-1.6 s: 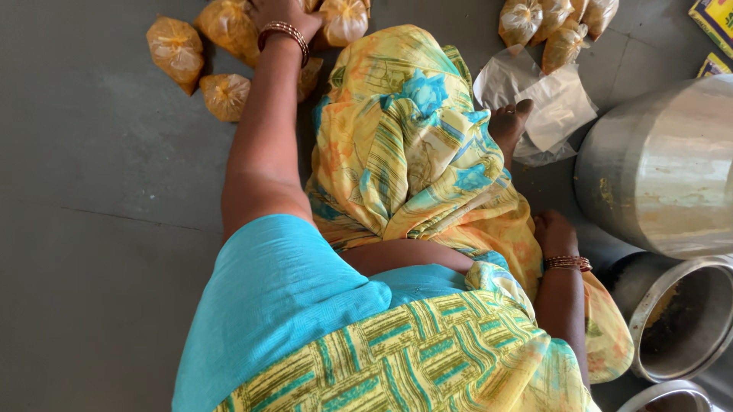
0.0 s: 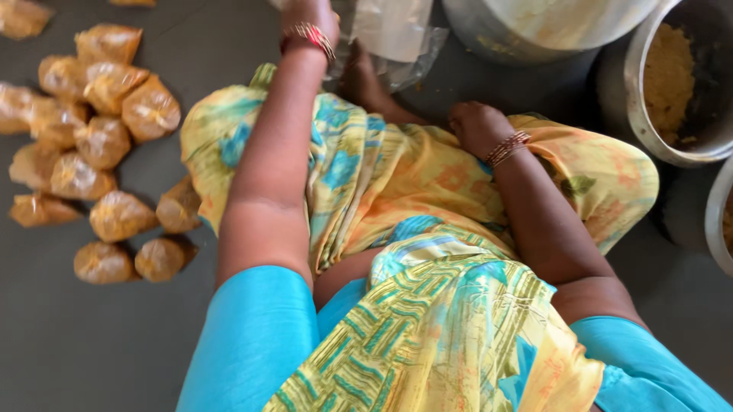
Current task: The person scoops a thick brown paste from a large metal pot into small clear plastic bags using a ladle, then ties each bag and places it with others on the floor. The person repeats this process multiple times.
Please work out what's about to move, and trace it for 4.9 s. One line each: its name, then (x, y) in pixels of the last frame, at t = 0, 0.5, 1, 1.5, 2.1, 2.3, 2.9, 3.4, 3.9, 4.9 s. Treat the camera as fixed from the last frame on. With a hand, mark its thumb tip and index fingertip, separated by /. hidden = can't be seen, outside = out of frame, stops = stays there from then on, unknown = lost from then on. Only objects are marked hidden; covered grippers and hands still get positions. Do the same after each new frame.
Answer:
empty clear plastic bag: (361, 32) (334, 29) (320, 27) outside (466, 102) (460, 101) (468, 82) (477, 66) (419, 97) (423, 72)
left hand: (350, 9)/outside (379, 36)/(383, 37) (310, 39)/(294, 26) (312, 10)/outside (451, 85)/(449, 34) (469, 74)/(468, 22) (426, 58)/(420, 26) (458, 90)/(469, 31) (396, 74)/(408, 48) (408, 90)/(407, 83)
right hand: (454, 123)/(454, 122) (441, 122)/(441, 120) (438, 124)/(438, 124) (436, 127)/(435, 124) (474, 116)/(475, 92) (474, 123)/(471, 86) (497, 99)/(505, 65) (459, 93)/(494, 31) (443, 83)/(439, 62) (441, 105)/(442, 60)

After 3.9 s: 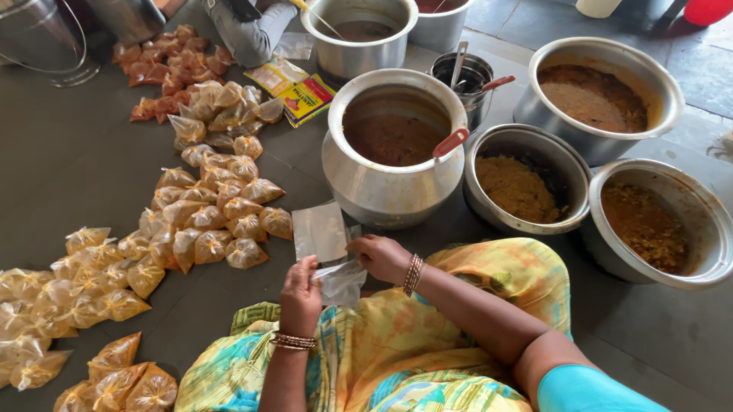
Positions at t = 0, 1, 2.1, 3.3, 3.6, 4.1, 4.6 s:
empty clear plastic bag: (340, 280) (340, 259) (339, 269) (334, 252) (330, 239) (329, 251) (354, 303)
left hand: (317, 274)/(314, 255) (339, 273)/(337, 269) (309, 266)/(303, 259) (320, 257)/(308, 247) (324, 261)/(326, 259) (318, 255)/(314, 240) (349, 324)/(324, 309)
right hand: (359, 257)/(346, 247) (368, 271)/(349, 243) (367, 262)/(359, 247) (355, 244)/(358, 232) (363, 246)/(351, 246) (355, 259)/(335, 239) (413, 310)/(401, 296)

